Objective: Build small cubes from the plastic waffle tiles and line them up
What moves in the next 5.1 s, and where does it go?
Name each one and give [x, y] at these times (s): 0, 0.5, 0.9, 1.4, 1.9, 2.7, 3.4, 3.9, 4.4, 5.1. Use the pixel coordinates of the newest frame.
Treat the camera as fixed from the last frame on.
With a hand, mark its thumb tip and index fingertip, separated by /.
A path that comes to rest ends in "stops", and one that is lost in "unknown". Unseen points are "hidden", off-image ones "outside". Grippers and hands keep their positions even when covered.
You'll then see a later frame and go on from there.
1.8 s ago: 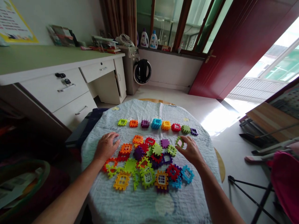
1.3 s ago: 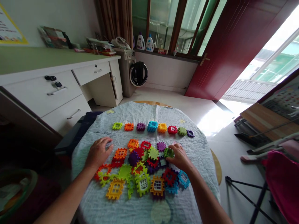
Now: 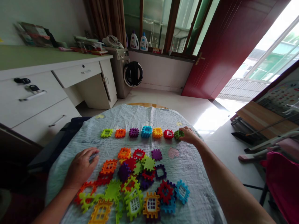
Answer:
light green gear tile: [149, 163] [149, 163] [149, 166] [169, 161] [176, 159] stops
red round-hole waffle tile: [149, 174] [149, 174] [155, 170] [162, 166] [169, 163] [169, 160] stops
dark purple square-frame tile: [160, 172] [160, 172] [160, 172] [160, 172] [160, 172] [162, 168] [164, 165] [161, 176] [152, 175] [148, 178]
right hand: [181, 138]/[178, 131] [167, 163]/[164, 157] [149, 177]/[146, 161] [166, 165]/[168, 155] [170, 161]/[173, 152] [150, 187]/[148, 174] [164, 165]/[162, 165] [160, 185]/[158, 174] [156, 184]/[147, 169] [153, 186]/[144, 175]

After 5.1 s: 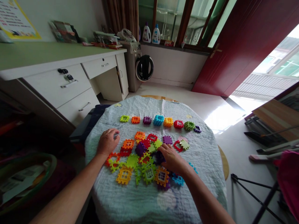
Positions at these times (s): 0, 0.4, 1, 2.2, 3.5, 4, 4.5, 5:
solid green waffle tile: [152, 148] [152, 148] [152, 148] [152, 148] [152, 148] [154, 150] [167, 151] [169, 153]
dark purple square-frame tile: [160, 157] [163, 157] [201, 129] [198, 128] stops
dark purple window tile: [159, 158] [162, 158] [201, 130] hidden hidden hidden hidden hidden
right hand: [164, 163]/[157, 154] [165, 163]/[160, 153] [203, 134]/[202, 127] [194, 139]/[194, 135] [169, 150]/[167, 144] [160, 154]/[156, 155] [171, 148]/[170, 146] [170, 156]/[168, 151]

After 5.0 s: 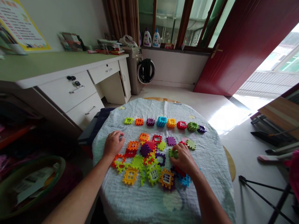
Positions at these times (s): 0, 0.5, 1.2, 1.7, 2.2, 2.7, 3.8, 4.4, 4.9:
light green gear tile: [191, 144] [191, 144] [191, 144] [189, 144] [192, 125] [191, 125] hidden hidden hidden
solid green waffle tile: [173, 154] [174, 154] [190, 142] [189, 142] [192, 125] stops
right hand: [174, 157]/[172, 152] [173, 159]/[172, 150] [187, 147]/[189, 139] [190, 147]/[190, 141] [196, 128]/[193, 121] [195, 130]/[191, 121] [181, 148]/[181, 142] [182, 146]/[183, 139] [180, 148]/[181, 138]

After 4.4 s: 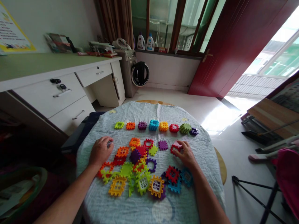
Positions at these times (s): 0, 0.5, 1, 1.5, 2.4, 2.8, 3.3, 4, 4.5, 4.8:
red round-hole waffle tile: [176, 149] [176, 149] [175, 150] [175, 150] [176, 150] [176, 149] [175, 148] [173, 127] [174, 127] hidden
red open-frame waffle tile: [148, 144] [148, 144] [149, 143] [162, 156] [177, 148] [176, 148] [175, 147] [174, 126] stops
right hand: [174, 150]/[175, 142] [173, 152]/[173, 142] [149, 148]/[148, 145] [165, 152]/[164, 151] [176, 151]/[176, 145] [175, 153]/[175, 147] [175, 151]/[175, 146] [175, 130]/[173, 124] [174, 131]/[172, 123] [176, 146]/[174, 143]

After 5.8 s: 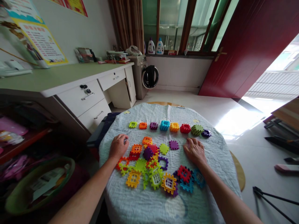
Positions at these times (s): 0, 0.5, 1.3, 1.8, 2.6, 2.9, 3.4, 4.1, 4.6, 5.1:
dark purple round-hole tile: [163, 163] [163, 163] [163, 163] [163, 163] [164, 162] [176, 155] [177, 156] [179, 154] [208, 132] [206, 132]
dark purple gear tile: [148, 153] [148, 153] [148, 153] [171, 149] [175, 155] [176, 158] [177, 158] [179, 157] [207, 134] hidden
solid red waffle tile: [153, 149] [153, 149] [153, 149] [164, 142] stops
right hand: [185, 145]/[186, 140] [187, 144]/[186, 140] [151, 150]/[153, 147] [173, 147]/[172, 144] [166, 168]/[164, 159] [180, 161]/[175, 153] [184, 163]/[176, 152] [182, 162]/[177, 152] [210, 136]/[208, 130] [208, 133]/[207, 126]

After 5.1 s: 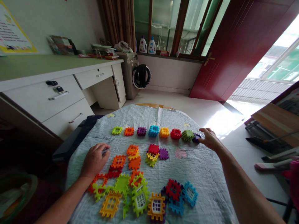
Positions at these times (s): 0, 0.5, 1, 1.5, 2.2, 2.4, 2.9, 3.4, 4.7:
solid red waffle tile: [154, 149] [153, 149] [157, 156] [170, 157] [171, 158] [171, 159] [172, 160] [172, 160] [171, 157]
yellow frame waffle tile: [152, 158] [150, 158] [157, 163] [160, 174] stops
red arch-hole waffle tile: [173, 189] [173, 189] [173, 189] [173, 189] [173, 189] [173, 189] [174, 182] [180, 163] [173, 156]
right hand: [199, 139]/[198, 131] [150, 158]/[153, 143] [157, 163]/[153, 154] [177, 162]/[169, 155] [170, 163]/[168, 153] [174, 166]/[172, 155] [176, 187]/[169, 177] [180, 160]/[178, 159] [170, 161]/[171, 151]

